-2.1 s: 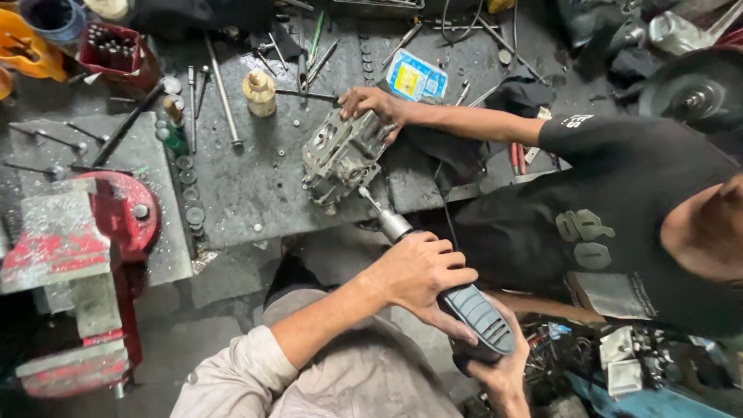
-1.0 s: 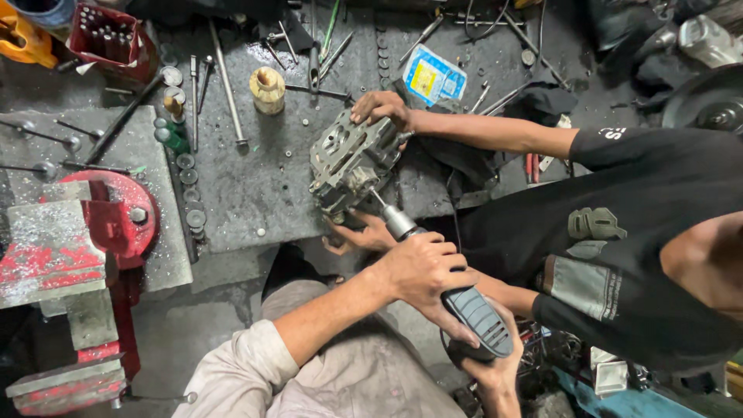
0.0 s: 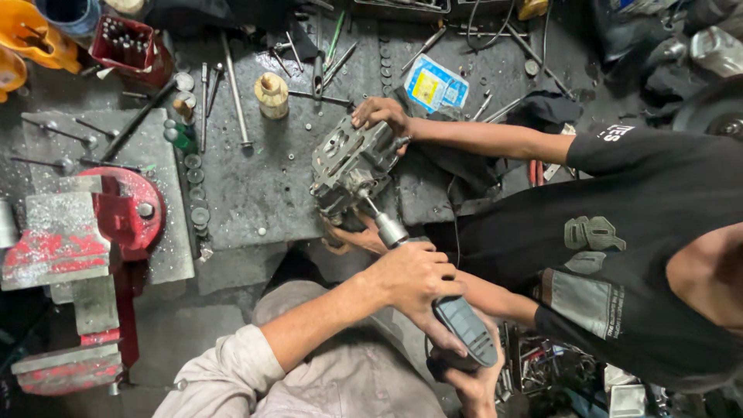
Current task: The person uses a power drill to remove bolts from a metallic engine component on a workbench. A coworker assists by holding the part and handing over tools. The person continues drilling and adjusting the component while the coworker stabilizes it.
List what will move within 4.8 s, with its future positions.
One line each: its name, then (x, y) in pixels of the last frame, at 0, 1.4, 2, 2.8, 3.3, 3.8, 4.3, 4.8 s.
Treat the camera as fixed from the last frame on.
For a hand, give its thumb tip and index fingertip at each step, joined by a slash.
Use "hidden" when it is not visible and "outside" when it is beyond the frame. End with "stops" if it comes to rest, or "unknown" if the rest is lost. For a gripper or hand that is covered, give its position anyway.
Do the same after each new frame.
gray power drill: (447, 304) (442, 297) (451, 295) (451, 291) (456, 302) (446, 295) (435, 295) (427, 299)
left hand: (451, 350)/(449, 294) (450, 337)/(443, 284) (461, 338)/(455, 282) (461, 331)/(455, 275) (467, 342)/(445, 290) (454, 334)/(447, 280) (438, 335)/(436, 281) (427, 340)/(434, 287)
right hand: (445, 366)/(472, 313) (445, 356)/(461, 299) (455, 356)/(473, 297) (455, 349)/(474, 292) (461, 362)/(479, 301) (446, 352)/(470, 295) (437, 353)/(462, 297) (423, 359)/(451, 305)

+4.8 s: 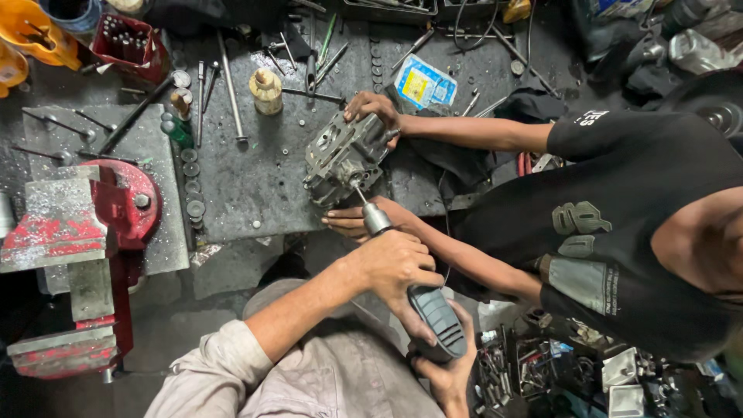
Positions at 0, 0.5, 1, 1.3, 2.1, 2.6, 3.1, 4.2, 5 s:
gray power drill: (423, 296) (436, 298) (434, 296) (426, 296) (423, 295) (441, 301) (432, 300) (429, 291) (429, 281)
left hand: (422, 334)/(429, 283) (436, 335)/(445, 283) (436, 330)/(443, 279) (430, 330)/(442, 280) (427, 331)/(439, 281) (444, 337)/(454, 285) (440, 336)/(445, 282) (435, 324)/(443, 272) (439, 319)/(445, 264)
right hand: (420, 356)/(447, 303) (430, 359)/(458, 303) (430, 351)/(455, 299) (422, 352)/(450, 299) (421, 357)/(445, 301) (434, 362)/(461, 307) (432, 356)/(455, 303) (430, 348)/(453, 295) (441, 344)/(460, 286)

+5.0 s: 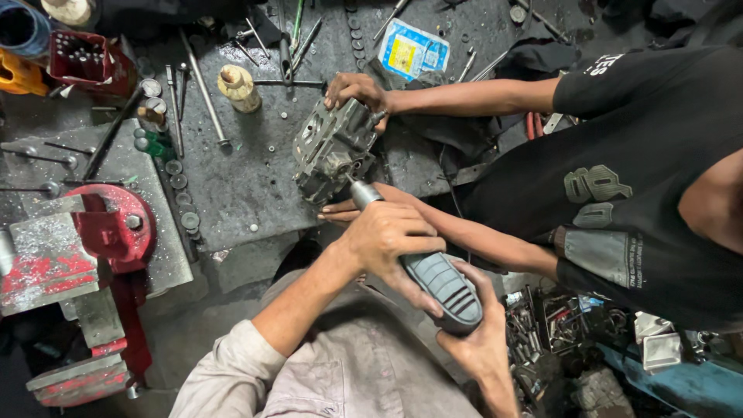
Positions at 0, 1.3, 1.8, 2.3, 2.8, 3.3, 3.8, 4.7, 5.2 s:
gray power drill: (420, 266) (448, 291) (426, 271) (423, 272) (424, 268) (425, 268) (426, 269) (430, 281) (428, 282)
left hand: (431, 306)/(433, 247) (456, 336)/(450, 273) (433, 309)/(432, 250) (430, 311)/(431, 251) (429, 308)/(431, 250) (433, 306)/(432, 249) (433, 306)/(432, 252) (439, 317)/(442, 262) (436, 318)/(441, 263)
right hand: (440, 328)/(455, 266) (460, 346)/(482, 289) (445, 326)/(461, 267) (441, 325)/(459, 267) (439, 326)/(458, 265) (440, 326)/(458, 266) (437, 328)/(456, 267) (439, 339)/(462, 280) (431, 341)/(457, 280)

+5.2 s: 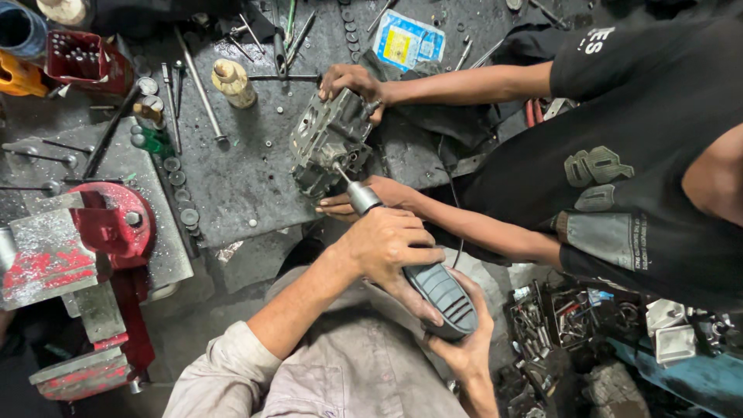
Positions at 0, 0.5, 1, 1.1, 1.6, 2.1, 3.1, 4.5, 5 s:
gray power drill: (421, 275) (424, 269) (418, 264) (417, 264) (416, 262) (418, 260) (425, 251) (456, 273) (438, 261)
left hand: (430, 311)/(433, 256) (431, 307)/(433, 251) (427, 300)/(429, 243) (425, 301)/(429, 243) (423, 300)/(427, 243) (425, 299)/(427, 243) (434, 292)/(424, 241) (468, 319)/(463, 262) (446, 301)/(432, 249)
right hand: (428, 335)/(452, 272) (433, 328)/(454, 266) (432, 320)/(451, 259) (433, 320)/(451, 260) (433, 320)/(449, 258) (435, 322)/(450, 257) (440, 314)/(455, 253) (468, 337)/(483, 275) (447, 318)/(465, 261)

